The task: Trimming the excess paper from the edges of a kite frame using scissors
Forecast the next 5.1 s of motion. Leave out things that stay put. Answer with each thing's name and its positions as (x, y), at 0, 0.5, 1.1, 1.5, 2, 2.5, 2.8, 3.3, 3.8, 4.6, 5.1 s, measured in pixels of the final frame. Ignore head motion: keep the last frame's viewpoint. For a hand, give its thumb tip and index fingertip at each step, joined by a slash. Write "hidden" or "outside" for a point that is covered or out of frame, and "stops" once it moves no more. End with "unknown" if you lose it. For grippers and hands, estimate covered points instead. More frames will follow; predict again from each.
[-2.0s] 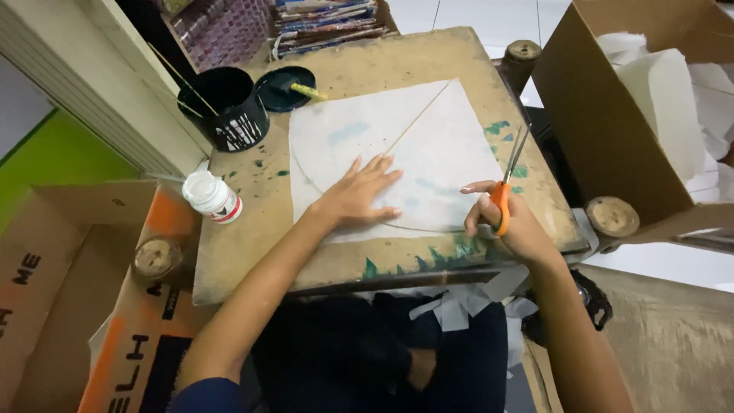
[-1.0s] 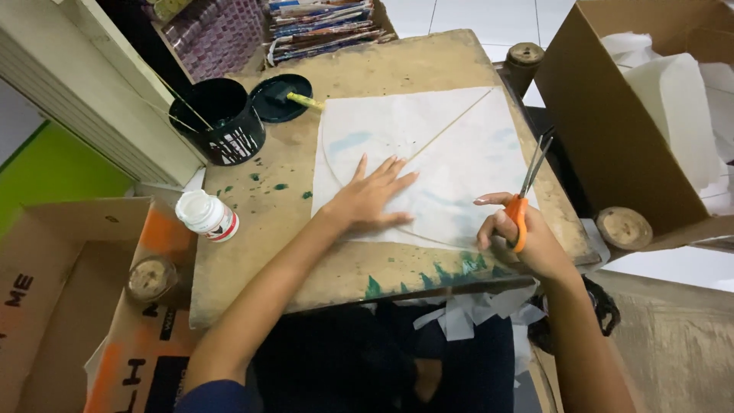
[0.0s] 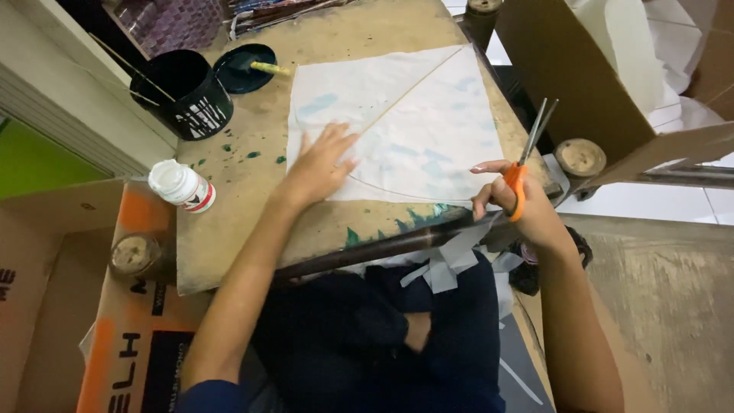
orange-handled scissors: (520, 168) (508, 151) (517, 143) (496, 141) (496, 140) (485, 137) (424, 132) (401, 134) (411, 134) (413, 140) (415, 144)
left hand: (356, 162)/(358, 138) (347, 162)/(347, 159) (360, 149)/(352, 152) (358, 138)/(349, 143) (328, 133)/(319, 110) (305, 135)/(314, 121) (316, 140)/(315, 119) (313, 137)/(308, 116) (312, 136)/(308, 121) (313, 135)/(307, 125) (315, 134)/(301, 109)
right hand: (493, 179)/(474, 166) (483, 161)/(468, 154) (492, 154)/(480, 147) (470, 157)/(465, 188) (470, 151)/(458, 147) (455, 154)/(447, 145) (397, 155)/(393, 133) (378, 161)/(378, 140) (386, 159)/(385, 139) (389, 166)/(384, 146) (394, 170)/(387, 149)

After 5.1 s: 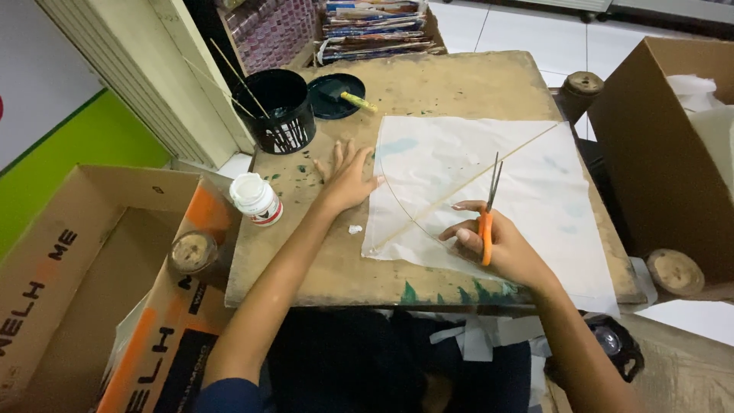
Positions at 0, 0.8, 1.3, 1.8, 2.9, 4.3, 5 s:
orange-handled scissors: (489, 212) (520, 218) (591, 230) (632, 303) (568, 368) (543, 358) (539, 356)
white paper kite with bamboo frame: (479, 195) (474, 191) (472, 191) (477, 192) (458, 214) (455, 201) (456, 199)
left hand: (381, 176)/(371, 147) (403, 185)/(394, 162) (432, 196)/(422, 163) (488, 250)/(484, 214) (484, 268)/(497, 231) (521, 287)/(537, 268) (518, 284)/(531, 270)
right hand: (462, 235)/(455, 209) (487, 236)/(482, 207) (558, 243)/(550, 206) (599, 312)/(581, 272) (540, 388)/(515, 344) (551, 382)/(498, 358) (549, 376)/(496, 364)

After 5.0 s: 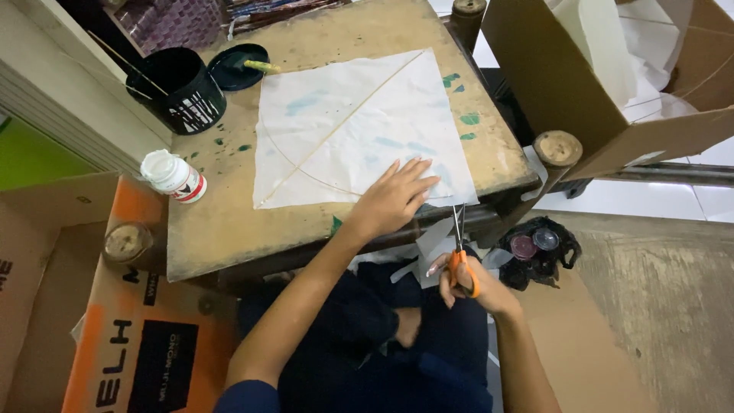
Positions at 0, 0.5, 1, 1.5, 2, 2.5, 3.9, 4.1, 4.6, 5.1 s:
orange-handled scissors: (460, 250) (466, 236) (464, 234) (464, 236) (459, 234) (458, 235) (460, 229) (459, 230) (459, 226) (459, 222)
right hand: (465, 261)/(431, 271) (464, 246)/(443, 265) (459, 243)/(446, 268) (461, 246)/(443, 268) (456, 247)/(439, 268) (452, 244)/(439, 265) (453, 238)/(442, 264) (451, 245)/(443, 266) (451, 239)/(443, 262) (452, 232)/(440, 258)

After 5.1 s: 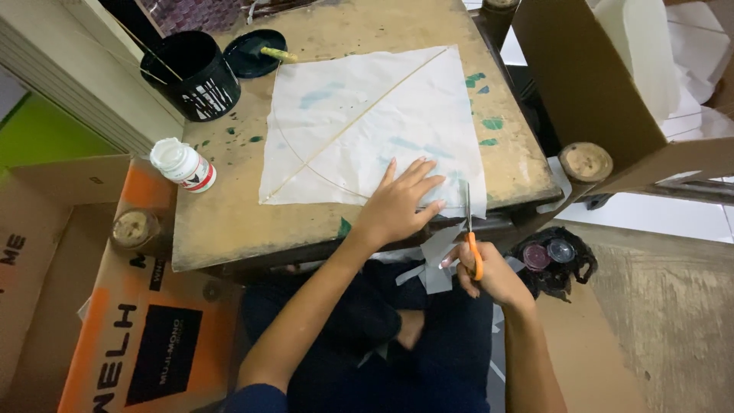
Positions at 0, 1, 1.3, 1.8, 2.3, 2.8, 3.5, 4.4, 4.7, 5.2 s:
orange-handled scissors: (470, 231) (470, 225) (473, 223) (471, 222) (472, 217) (473, 214) (473, 213) (474, 246) (468, 259) (470, 255)
white paper kite with bamboo frame: (372, 128) (371, 128) (372, 130) (371, 128) (372, 128) (371, 130) (371, 130) (365, 144) (365, 155) (366, 154)
left hand: (441, 204)/(443, 179) (441, 203)/(444, 179) (441, 206)/(444, 181) (441, 205)/(444, 180) (442, 205)/(445, 180) (443, 206)/(446, 181) (443, 206)/(445, 181) (435, 228)/(439, 200) (434, 246)/(439, 216) (430, 213)/(430, 183)
right hand: (462, 241)/(448, 266) (461, 235)/(451, 261) (469, 225)/(451, 257) (463, 230)/(450, 258) (467, 221)/(451, 252) (469, 215)/(450, 251) (469, 210)/(455, 251) (472, 256)/(450, 279) (467, 272)/(450, 291) (470, 266)/(446, 287)

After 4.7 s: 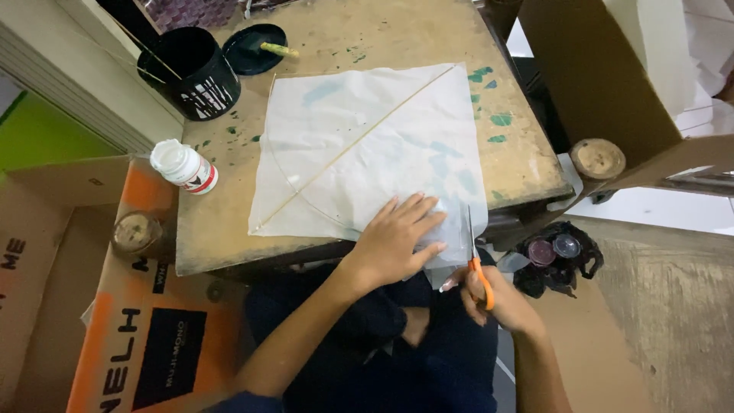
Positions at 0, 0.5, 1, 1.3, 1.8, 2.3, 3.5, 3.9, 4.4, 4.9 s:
left hand: (441, 246)/(446, 215) (437, 212)/(436, 181) stops

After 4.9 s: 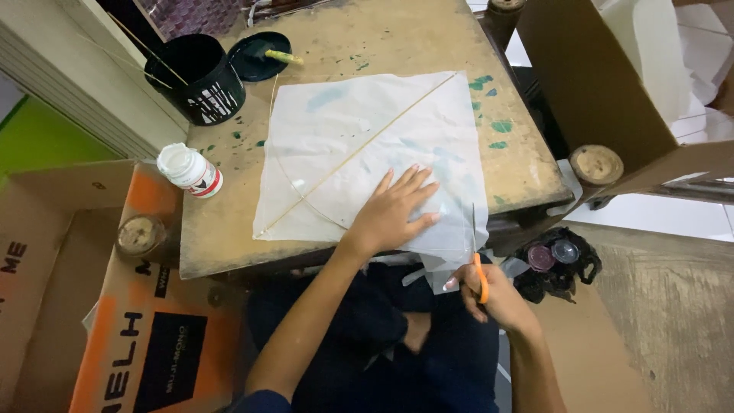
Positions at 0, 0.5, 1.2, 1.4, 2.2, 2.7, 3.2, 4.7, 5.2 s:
orange-handled scissors: (476, 252) (479, 252) (481, 251) (482, 250) (482, 247) (483, 246) (484, 248) (473, 273) (472, 273)
white paper kite with bamboo frame: (372, 158) (372, 158) (373, 159) (374, 159) (377, 160) (379, 162) (378, 162) (366, 183) (365, 183)
left hand: (438, 216)/(439, 184) (438, 217)/(439, 184) (439, 219)/(440, 187) (440, 218)/(439, 187) (442, 220)/(443, 187) (444, 221)/(443, 190) (443, 222)/(444, 190) (416, 198)/(417, 170) (405, 194)/(393, 155)
right hand: (470, 263)/(452, 285) (477, 261)/(453, 283) (481, 259)/(455, 283) (481, 259)/(455, 282) (478, 256)/(457, 281) (483, 254)/(461, 281) (484, 255)/(459, 284) (471, 289)/(441, 301) (464, 287)/(441, 301)

